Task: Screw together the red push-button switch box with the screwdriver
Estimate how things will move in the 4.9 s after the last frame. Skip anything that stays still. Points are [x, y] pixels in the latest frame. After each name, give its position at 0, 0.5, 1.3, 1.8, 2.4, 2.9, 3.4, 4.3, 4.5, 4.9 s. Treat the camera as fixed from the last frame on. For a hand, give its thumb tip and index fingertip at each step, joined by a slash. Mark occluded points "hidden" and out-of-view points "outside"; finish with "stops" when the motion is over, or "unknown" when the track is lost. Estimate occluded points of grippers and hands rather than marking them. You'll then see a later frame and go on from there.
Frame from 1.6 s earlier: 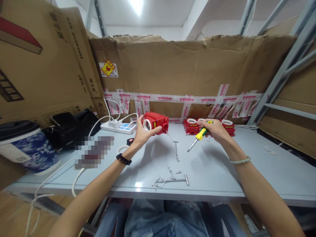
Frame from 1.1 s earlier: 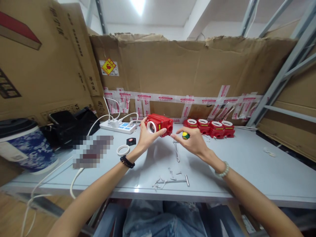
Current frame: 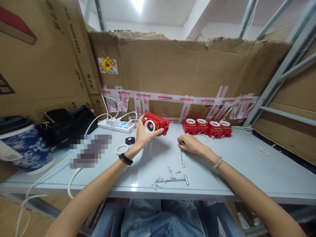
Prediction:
red push-button switch box: [156, 124] [158, 126] [162, 132] [165, 145] [167, 147] stops
yellow and green screwdriver: [183, 142] [213, 155] [211, 166] [191, 128] [183, 132] [178, 130] [178, 130] [178, 131] [181, 133] [181, 132]
small metal hammer with string: [183, 159] [203, 167] [202, 179] [206, 177] stops
left hand: [162, 130]/[145, 115] [164, 132]/[147, 116] [167, 139]/[153, 119] [170, 149]/[164, 127] [172, 151]/[169, 137] stops
right hand: [182, 145]/[181, 147] [214, 157]/[214, 160] [206, 171]/[203, 168] [190, 111]/[189, 109] [184, 116]/[183, 115] [173, 118]/[179, 122] [172, 114]/[183, 120] [180, 127]/[174, 123] [180, 123]/[180, 120] [178, 122]/[178, 118]

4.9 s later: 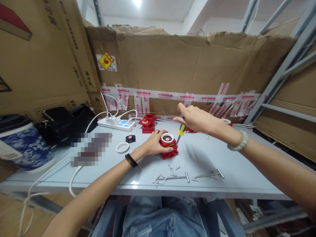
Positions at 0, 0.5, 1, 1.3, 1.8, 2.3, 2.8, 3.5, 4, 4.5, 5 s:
yellow and green screwdriver: [182, 130] [176, 127] [180, 127] [183, 128] [184, 129] [184, 129] [183, 128] [183, 127] [184, 123] [183, 136] [187, 132]
left hand: [173, 150]/[169, 135] [172, 150]/[169, 134] [172, 150]/[169, 134] [173, 150]/[169, 134] [173, 150]/[169, 134] [173, 150]/[169, 135] [172, 150]/[170, 135] [173, 150]/[170, 135] [173, 150]/[170, 135] [175, 154]/[174, 144] [177, 162]/[176, 160]
right hand: [179, 119]/[179, 115] [173, 126]/[178, 123] [172, 119]/[183, 123] [182, 126]/[182, 118] [181, 123]/[184, 118] [182, 125]/[181, 117] [183, 128]/[180, 117] [182, 125]/[180, 116] [183, 119]/[183, 112] [182, 131]/[181, 124] [187, 125]/[186, 119]

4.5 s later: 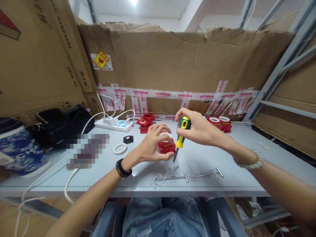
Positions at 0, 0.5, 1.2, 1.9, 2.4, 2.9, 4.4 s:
yellow and green screwdriver: [181, 136] [185, 132] [178, 126] [179, 127] [179, 127] [178, 126] [175, 129]
left hand: [173, 154]/[173, 145] [175, 162]/[175, 161] [166, 151]/[164, 134] stops
right hand: [180, 131]/[178, 123] [185, 125]/[183, 118] [177, 121]/[177, 115] [178, 122]/[178, 116] [178, 122]/[178, 115] [178, 121]/[177, 115] [171, 126]/[170, 120]

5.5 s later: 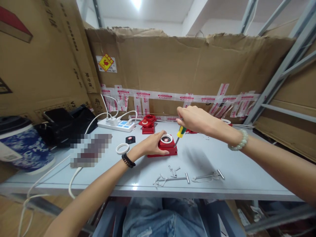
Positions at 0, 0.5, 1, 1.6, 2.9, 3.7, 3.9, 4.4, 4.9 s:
right hand: [178, 119]/[181, 120] [175, 124]/[179, 119] [173, 124]/[177, 118] [176, 122]/[171, 115] [176, 127]/[172, 121] [173, 124]/[174, 115] [177, 123]/[172, 113] [178, 127]/[171, 116] [173, 126]/[172, 113]

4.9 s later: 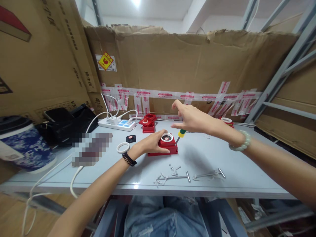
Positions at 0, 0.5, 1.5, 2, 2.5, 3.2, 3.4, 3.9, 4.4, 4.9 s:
red push-button switch box: [165, 145] [166, 145] [165, 145] [165, 145] [165, 145] [165, 145] [165, 145] [165, 145] [161, 139] [169, 144]
yellow and green screwdriver: [182, 132] [178, 128] [179, 125] [194, 151] [190, 154] [196, 171] [196, 174] [199, 168] [195, 130] [192, 129]
left hand: [170, 152]/[169, 136] [170, 152]/[169, 136] [170, 153]/[169, 136] [170, 153]/[169, 136] [169, 153]/[169, 136] [169, 152]/[169, 136] [169, 153]/[169, 136] [170, 152]/[169, 135] [168, 139]/[159, 125] [166, 153]/[172, 131]
right hand: [174, 125]/[173, 112] [177, 129]/[173, 116] [177, 121]/[176, 113] [178, 142]/[181, 140] [178, 146]/[178, 144] [179, 163]/[182, 160] [179, 168]/[181, 164] [182, 157]/[184, 158] [189, 111]/[192, 117] [188, 111]/[192, 117]

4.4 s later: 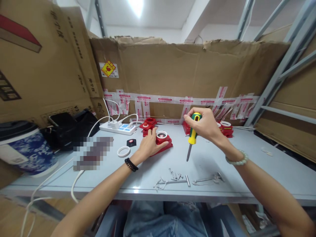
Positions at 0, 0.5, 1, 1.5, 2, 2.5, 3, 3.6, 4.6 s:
red push-button switch box: [161, 142] [168, 147] stops
yellow and green screwdriver: [193, 134] [190, 133] [184, 133] [183, 133] [181, 134] stops
left hand: [168, 143]/[159, 128] [165, 156]/[171, 134] [173, 158]/[167, 139] [172, 157]/[173, 135] stops
right hand: [187, 116]/[190, 121] [186, 115]/[190, 121] [179, 118]/[184, 124] [180, 118]/[184, 123] [178, 118]/[180, 122] [175, 124]/[178, 124] [176, 128]/[179, 127] [179, 132]/[175, 128] [179, 131]/[174, 126]

